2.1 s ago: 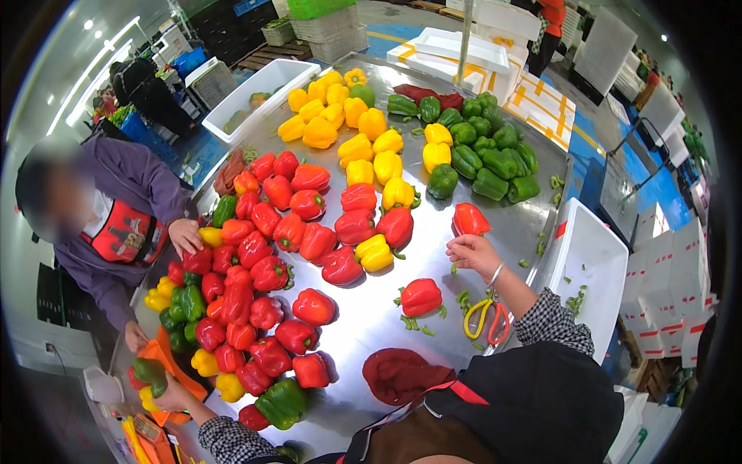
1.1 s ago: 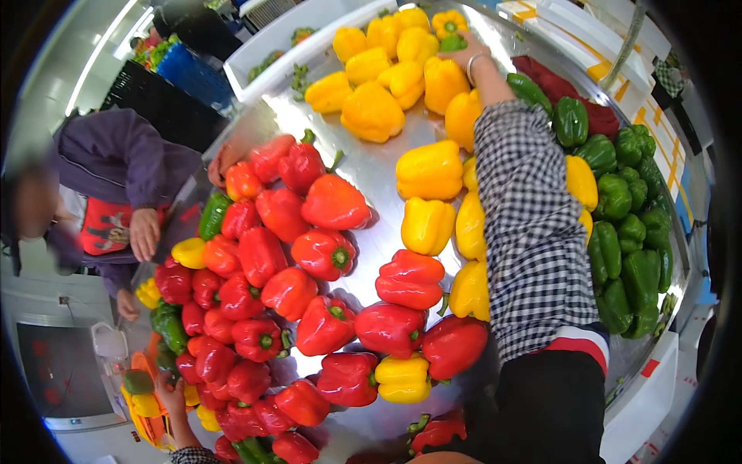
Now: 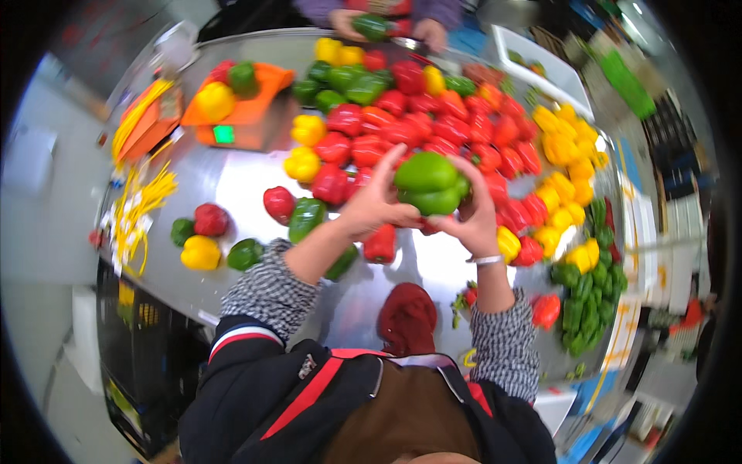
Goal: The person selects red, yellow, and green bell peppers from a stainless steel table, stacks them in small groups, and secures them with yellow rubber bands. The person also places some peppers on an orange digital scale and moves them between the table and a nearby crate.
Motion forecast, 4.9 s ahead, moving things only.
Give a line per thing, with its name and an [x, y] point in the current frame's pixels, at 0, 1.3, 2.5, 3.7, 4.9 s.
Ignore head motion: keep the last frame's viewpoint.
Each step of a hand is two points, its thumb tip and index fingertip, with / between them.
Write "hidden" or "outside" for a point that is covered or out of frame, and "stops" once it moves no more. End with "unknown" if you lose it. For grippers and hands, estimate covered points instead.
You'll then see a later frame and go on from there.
large light green bell pepper: [429, 183] [347, 114] [347, 114] [347, 114] [321, 83]
green bell pepper: [243, 79] [243, 79] [243, 79] [218, 88] [188, 186]
yellow bell pepper: [215, 101] [215, 101] [215, 101] [201, 116] [175, 212]
red bell pepper: [221, 73] [221, 73] [221, 73] [208, 80] [170, 185]
left hand: [420, 213]/[404, 148] [252, 176]/[232, 164] [99, 231]/[90, 222] [211, 133]/[193, 77] [156, 203]/[154, 192]
right hand: [430, 219]/[454, 160] [326, 118]/[329, 96] [366, 23]/[358, 18] [227, 80]/[237, 72] [312, 93]/[340, 72]

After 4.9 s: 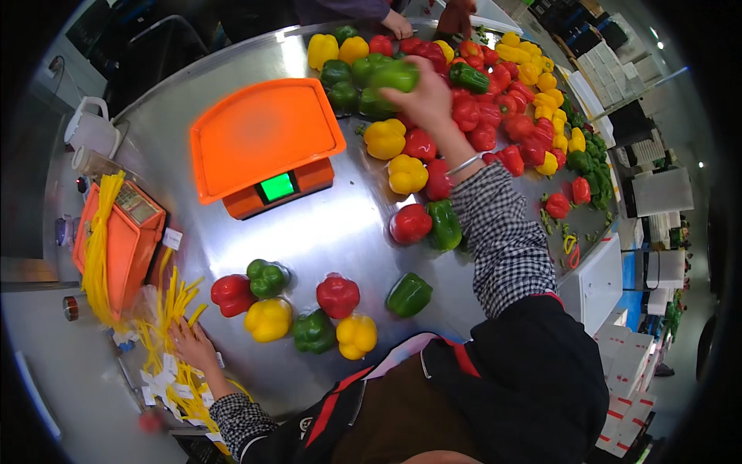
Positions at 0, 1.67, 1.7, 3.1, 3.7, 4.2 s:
large light green bell pepper: [392, 79] [246, 150] stops
dark green bell pepper: [472, 235] [472, 235] [472, 235] [438, 139] [314, 126] [368, 104]
dark green bell pepper: [408, 295] [408, 295] [408, 295] [416, 282] [424, 285] [423, 266]
left hand: [194, 328]/[181, 320] [230, 345]/[214, 339] [229, 347]/[213, 340] [416, 291]/[403, 259] [431, 295]/[415, 269] [389, 256]/[410, 244]
right hand: [382, 93]/[405, 63] [562, 133]/[543, 79] [598, 161]/[579, 100] [477, 131]/[440, 126] [339, 144]/[349, 92] [423, 299]/[416, 257]

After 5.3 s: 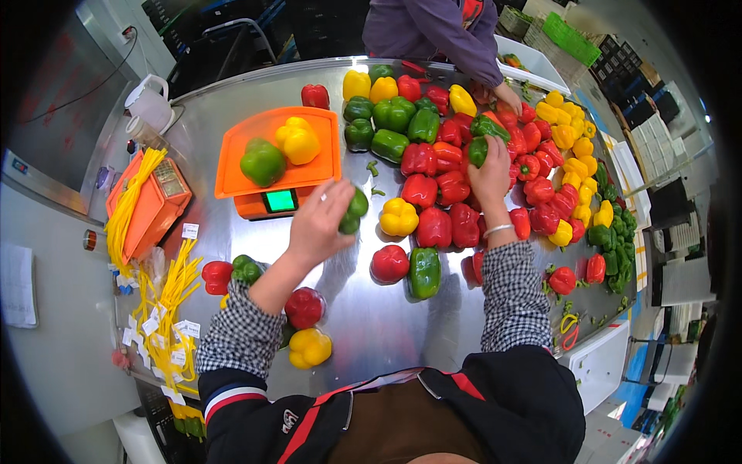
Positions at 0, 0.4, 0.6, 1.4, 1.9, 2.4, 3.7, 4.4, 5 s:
dark green bell pepper: [351, 209] [344, 247] [342, 254] [352, 257] [355, 245] [356, 235] hidden [383, 173] [383, 173]
dark green bell pepper: [358, 133] [358, 133] [360, 134] [319, 115] [319, 95] stops
left hand: [349, 232]/[353, 190] [346, 263]/[343, 231] [343, 270]/[342, 234] [346, 276]/[352, 243] [350, 265]/[353, 234] [367, 239]/[347, 220] [298, 170]/[254, 128] [265, 178]/[243, 143] [262, 182]/[239, 153]
right hand: [475, 162]/[487, 136] [424, 136]/[422, 113] [369, 140]/[369, 117] [326, 123]/[284, 103] [385, 181]/[368, 154] [359, 262]/[339, 220] [305, 114]/[301, 113] [464, 150]/[461, 147] [408, 158]/[432, 149]

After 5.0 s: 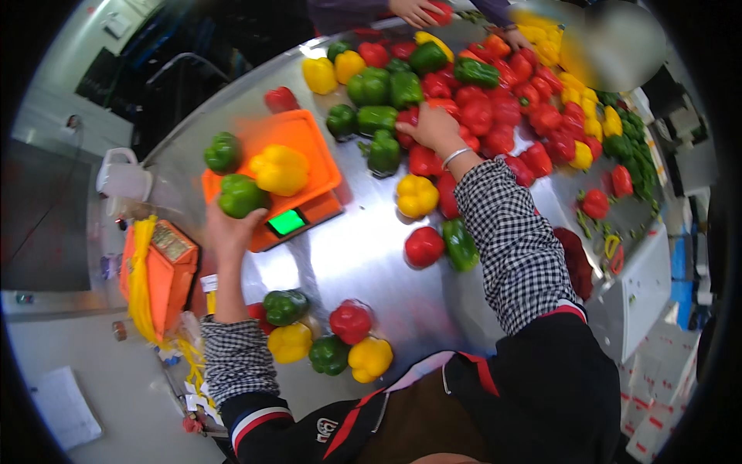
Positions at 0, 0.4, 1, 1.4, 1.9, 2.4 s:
dark green bell pepper: [223, 152] [223, 152] [158, 207] [176, 247] [198, 229] [182, 234]
dark red bell pepper: [410, 124] [397, 101] [286, 125] stops
left hand: [262, 210]/[226, 191] [236, 180]/[202, 176] [174, 210]/[151, 201] [191, 251]/[167, 231] [214, 239]/[182, 210] [191, 236]/[163, 218]
right hand: [404, 128]/[425, 110] [392, 114]/[406, 79] [395, 96]/[396, 78] [440, 126]/[434, 121] [355, 135]/[353, 124] [428, 264]/[411, 239]

